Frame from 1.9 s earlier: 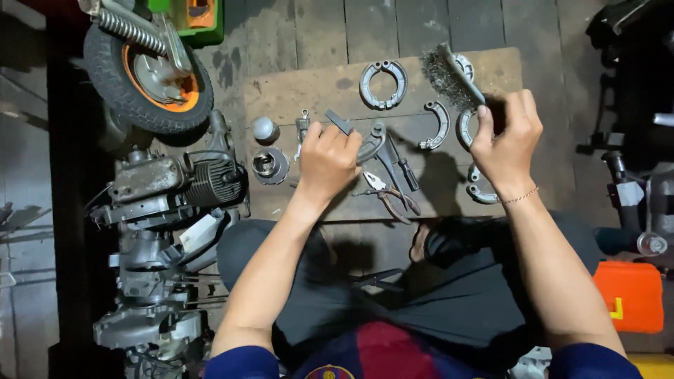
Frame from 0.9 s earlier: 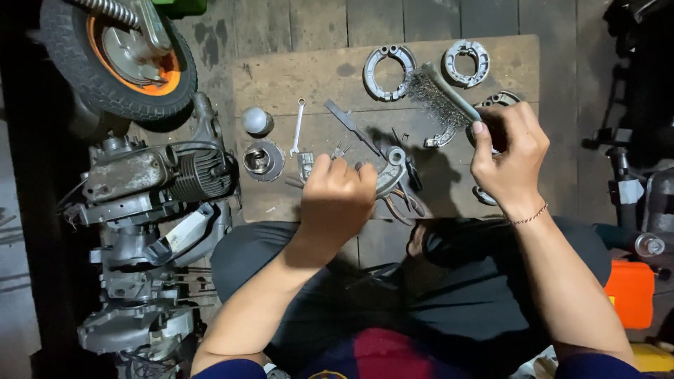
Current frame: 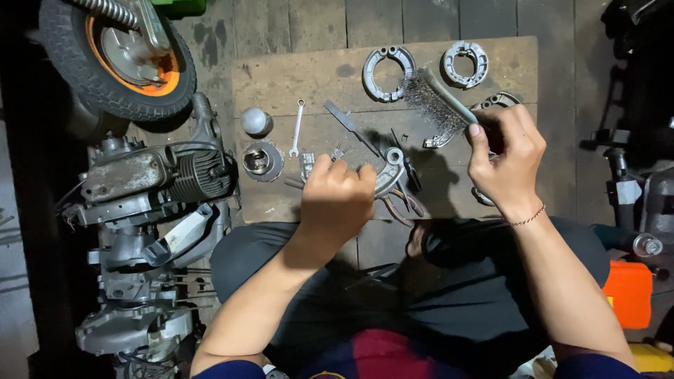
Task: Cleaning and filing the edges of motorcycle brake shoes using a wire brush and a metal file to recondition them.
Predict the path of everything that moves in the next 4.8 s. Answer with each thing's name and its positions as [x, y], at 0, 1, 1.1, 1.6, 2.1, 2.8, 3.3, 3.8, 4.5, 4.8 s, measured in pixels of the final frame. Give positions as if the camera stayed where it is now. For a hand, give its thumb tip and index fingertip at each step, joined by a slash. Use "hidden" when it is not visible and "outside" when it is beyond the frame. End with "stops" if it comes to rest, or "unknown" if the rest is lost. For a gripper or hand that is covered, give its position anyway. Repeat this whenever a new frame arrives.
wire brush with red handle: [465, 115] [462, 115] [461, 116] [463, 116] [464, 115] [467, 112] [465, 119] [466, 130] [454, 133] [472, 120]
large curved grey brake shoe: [353, 189] [351, 182] [351, 182] [351, 182] [339, 151] [337, 147] [344, 149] [342, 145] [344, 149] [347, 151]
left hand: [354, 170]/[359, 190] [367, 155]/[396, 137] [367, 154]/[396, 138] [374, 166]/[383, 143] [379, 153]/[359, 145] [368, 157]/[361, 132] [368, 160]/[367, 133] [371, 155]/[366, 129] [376, 157]/[365, 135] [375, 161]/[369, 137]
right hand: [475, 122]/[473, 115] [470, 121]/[469, 115] [469, 123]/[468, 116] [472, 125]/[473, 117] [467, 127]/[472, 121] [472, 124]/[470, 117] [476, 132]/[475, 124] [466, 138]/[470, 132] [467, 133]/[473, 128] [470, 132]/[480, 125]

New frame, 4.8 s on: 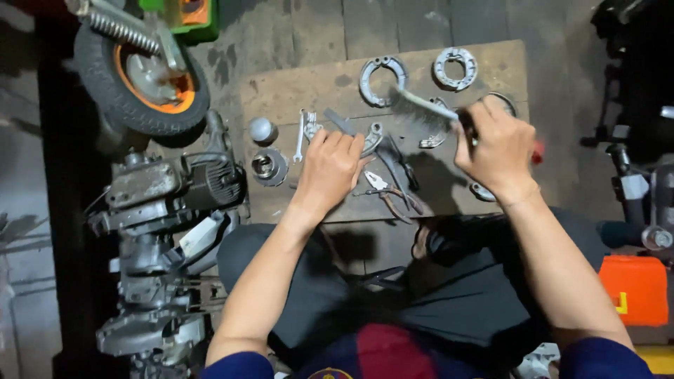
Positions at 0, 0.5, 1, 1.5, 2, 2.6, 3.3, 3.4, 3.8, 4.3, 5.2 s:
wire brush with red handle: [453, 116] [457, 111] [458, 113] [465, 109] [466, 111] [449, 133] [481, 102] [476, 105] [471, 110] [468, 111] [458, 125]
right hand: [452, 127]/[460, 120] [458, 127]/[465, 120] [456, 129]/[469, 123] [462, 128]/[473, 121] [463, 133]/[472, 123] [458, 138]/[468, 130] [488, 112]/[497, 109] [484, 114]/[494, 111] [479, 119]/[486, 112] [478, 120]/[484, 113] [461, 128]/[472, 121]

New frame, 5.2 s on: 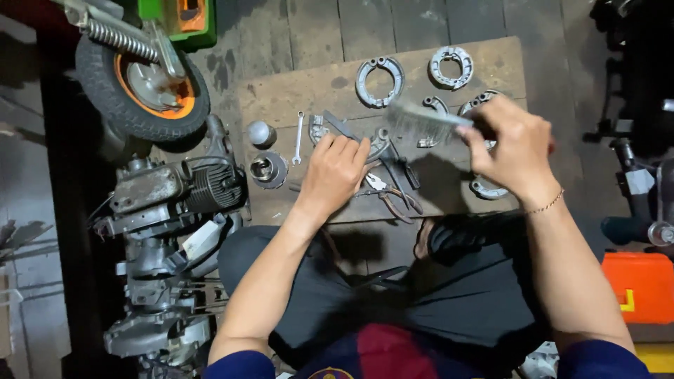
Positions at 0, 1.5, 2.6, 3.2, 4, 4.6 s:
wire brush with red handle: [458, 122] [468, 116] [480, 100] [463, 112] [447, 122] [462, 108]
large curved grey brake shoe: [347, 154] [353, 152] [353, 141] [331, 129] [324, 141] [330, 144]
left hand: [369, 158]/[368, 138] [368, 163]/[370, 138] [367, 151]/[363, 122] [360, 131]/[342, 117] [323, 105]/[332, 113] [320, 105]/[340, 114]
right hand: [462, 125]/[472, 118] [475, 120]/[484, 111] [491, 106]/[497, 102] [467, 124]/[475, 117] [456, 131]/[462, 123] [465, 114]/[471, 111]

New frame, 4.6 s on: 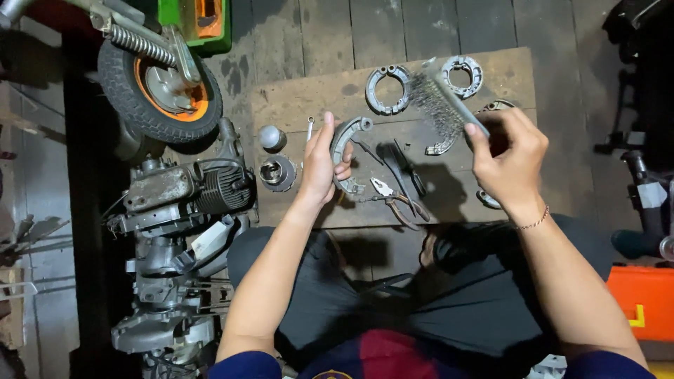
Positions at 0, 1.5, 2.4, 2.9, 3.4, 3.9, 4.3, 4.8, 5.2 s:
wire brush with red handle: [467, 117] [441, 135] [636, 163] outside [659, 182] [555, 142] [441, 92] [473, 94] [474, 102]
large curved grey brake shoe: [338, 151] [335, 148] [333, 146] [340, 143] [343, 130] [361, 129] [335, 121] [313, 134] [329, 140]
left hand: [329, 113]/[348, 122] [336, 112]/[343, 110] [331, 115]/[344, 108] [336, 110]/[351, 104] [332, 89]/[359, 87] [353, 79]/[367, 81] [315, 87]/[344, 71] [282, 100]/[320, 82] [299, 105]/[334, 72]
right hand: [470, 123]/[475, 120] [442, 139]/[447, 137] [630, 167]/[626, 164] outside [638, 194]/[634, 189] [554, 150]/[532, 146] [454, 107]/[452, 109] [473, 112]/[470, 124] [480, 121]/[465, 126]

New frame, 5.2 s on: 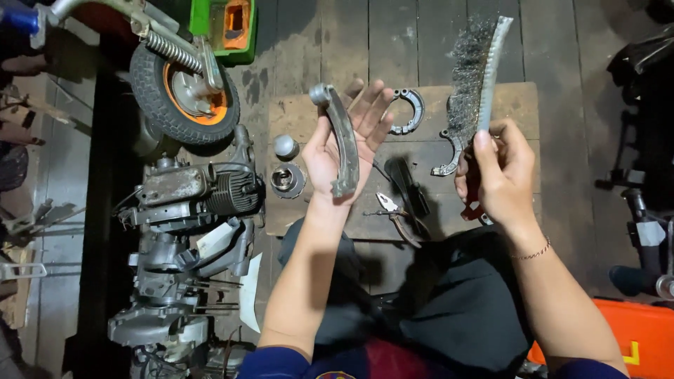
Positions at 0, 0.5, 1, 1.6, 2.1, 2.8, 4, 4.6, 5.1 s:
wire brush with red handle: [481, 118] [478, 123] [481, 121] [479, 125] [477, 125] [477, 127] [480, 126] [479, 124] [478, 139]
large curved grey brake shoe: [347, 142] [343, 143] [340, 146] [340, 148] [340, 147] [346, 153] [362, 159] [366, 166] [361, 162]
left hand: [323, 108]/[357, 81] [308, 109]/[351, 106] [306, 109]/[347, 113] [309, 110]/[348, 113] [313, 110]/[349, 115] [310, 113]/[359, 109] [305, 125]/[400, 121] [342, 124]/[394, 121] [348, 125]/[374, 107]
right hand: [486, 135]/[472, 140] [484, 139]/[471, 140] [487, 134]/[475, 137] [484, 137]/[474, 139] [483, 137]/[472, 140] [482, 137]/[473, 138] [485, 137]/[477, 139] [484, 135]/[476, 137] [474, 155]/[479, 150]

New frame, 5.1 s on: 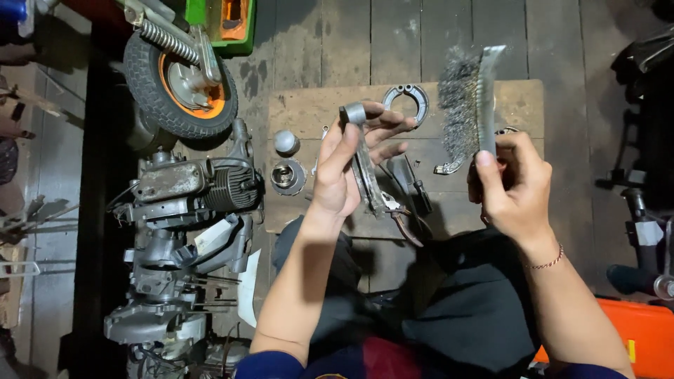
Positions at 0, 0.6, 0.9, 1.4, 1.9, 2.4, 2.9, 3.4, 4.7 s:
wire brush with red handle: [484, 140] [473, 151] [442, 170] [451, 165] [457, 167] [471, 161] [465, 169] [458, 183] [442, 203]
large curved grey brake shoe: [363, 163] [358, 153] [358, 156] [362, 161] [364, 164] [376, 166] [380, 167] stops
left hand: [350, 125]/[377, 105] [348, 109]/[378, 110] [348, 102]/[385, 101] [363, 113]/[402, 114] [368, 112]/[407, 115] [382, 115]/[413, 116] [384, 119]/[414, 118] [390, 117]/[416, 118] [394, 122]/[421, 126]
right hand: [480, 157]/[485, 152] [467, 162]/[466, 165] [458, 174]/[453, 174] [476, 171]/[473, 169] [481, 171]/[479, 166] [495, 180]/[489, 168] [483, 193]/[482, 178] [489, 191]/[484, 179] [477, 207]/[476, 198]

